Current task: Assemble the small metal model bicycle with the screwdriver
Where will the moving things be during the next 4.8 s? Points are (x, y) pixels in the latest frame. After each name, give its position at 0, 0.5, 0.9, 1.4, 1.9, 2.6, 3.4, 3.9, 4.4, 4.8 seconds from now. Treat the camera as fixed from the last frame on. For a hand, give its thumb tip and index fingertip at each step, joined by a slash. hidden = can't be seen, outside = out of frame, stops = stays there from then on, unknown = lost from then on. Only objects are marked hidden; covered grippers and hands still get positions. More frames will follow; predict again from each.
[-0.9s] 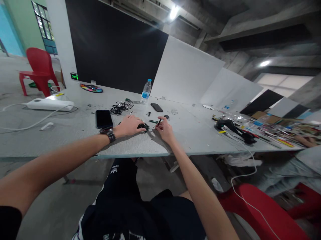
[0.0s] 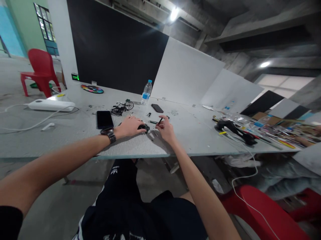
small black screwdriver: (159, 123) (150, 119) stops
right hand: (156, 126)/(158, 117) (147, 122)/(149, 113) (146, 123)/(148, 114) (146, 123)/(148, 114) (148, 120)/(148, 113) (149, 115)/(150, 114) (149, 115)/(149, 115) (149, 115)/(148, 114) (149, 115)/(149, 118) (148, 115)/(150, 118)

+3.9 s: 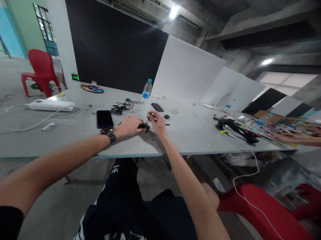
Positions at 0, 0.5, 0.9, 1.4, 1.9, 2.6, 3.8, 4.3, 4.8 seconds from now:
small metal model bicycle: (143, 126) (143, 126) (143, 126) (144, 124) (145, 123) (145, 118) stops
small black screwdriver: (148, 119) (148, 120) (148, 119) (155, 116) (158, 116) (154, 121) (156, 120) (154, 122) (153, 121)
left hand: (146, 129)/(144, 125) (146, 129)/(144, 125) (146, 130)/(144, 125) (142, 124)/(146, 121) (142, 123)/(146, 120) (141, 118)/(145, 116) (138, 117)/(148, 113) (139, 123)/(148, 118) (138, 121)/(145, 117)
right hand: (149, 114)/(148, 113) (149, 114)/(149, 117) (148, 114)/(150, 117) (156, 112)/(155, 114) (158, 111)/(157, 113) (151, 121)/(151, 114) (154, 118)/(153, 118) (152, 123)/(152, 122) (151, 120)/(150, 120)

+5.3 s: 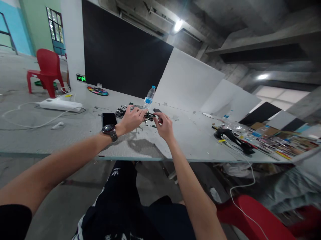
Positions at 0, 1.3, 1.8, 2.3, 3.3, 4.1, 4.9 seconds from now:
small metal model bicycle: (147, 117) (143, 122) (140, 124) (139, 128) (132, 119) (132, 121) (132, 122)
small black screwdriver: (157, 118) (162, 118) (159, 126) (159, 128) hidden hidden hidden
left hand: (145, 117)/(147, 109) (148, 117)/(144, 120) (146, 118)/(143, 119) (147, 123)/(145, 121) (142, 113)/(137, 118) (143, 115)/(137, 120) (144, 117)/(138, 120)
right hand: (154, 117)/(153, 115) (156, 113)/(155, 114) (158, 121)/(158, 123) (158, 128)/(157, 129) (147, 131)/(146, 130) (147, 127)/(143, 127) (148, 128)/(143, 127)

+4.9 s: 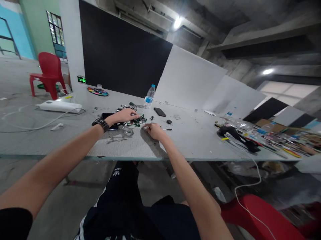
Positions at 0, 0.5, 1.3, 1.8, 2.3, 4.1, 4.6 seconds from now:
small metal model bicycle: (131, 122) (131, 122) (130, 127) (130, 129) (133, 130) hidden (137, 133)
left hand: (143, 116)/(138, 120) (143, 117)/(138, 120) (140, 122)/(134, 124) (138, 126)/(134, 126) (140, 125)/(137, 126) unknown

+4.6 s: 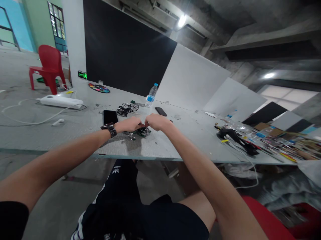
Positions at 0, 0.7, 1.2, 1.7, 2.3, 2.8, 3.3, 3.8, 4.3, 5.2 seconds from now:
right hand: (153, 125)/(147, 127) (147, 125)/(146, 122) (145, 124)/(144, 117) (148, 116)/(146, 111) (148, 117)/(148, 113) (149, 116)/(148, 115) (149, 116)/(149, 114) (151, 115)/(149, 117) (149, 117)/(150, 117) (151, 117)/(149, 115)

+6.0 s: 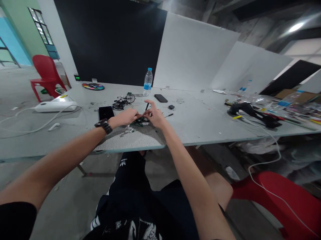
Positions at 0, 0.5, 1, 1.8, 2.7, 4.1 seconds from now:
small metal model bicycle: (138, 122) (137, 122) (136, 122) (130, 123) stops
small black screwdriver: (146, 109) (153, 109) (151, 103) hidden hidden hidden
right hand: (145, 116)/(143, 102) (152, 115)/(152, 102) (148, 106)/(149, 102) (139, 112)/(136, 113) stops

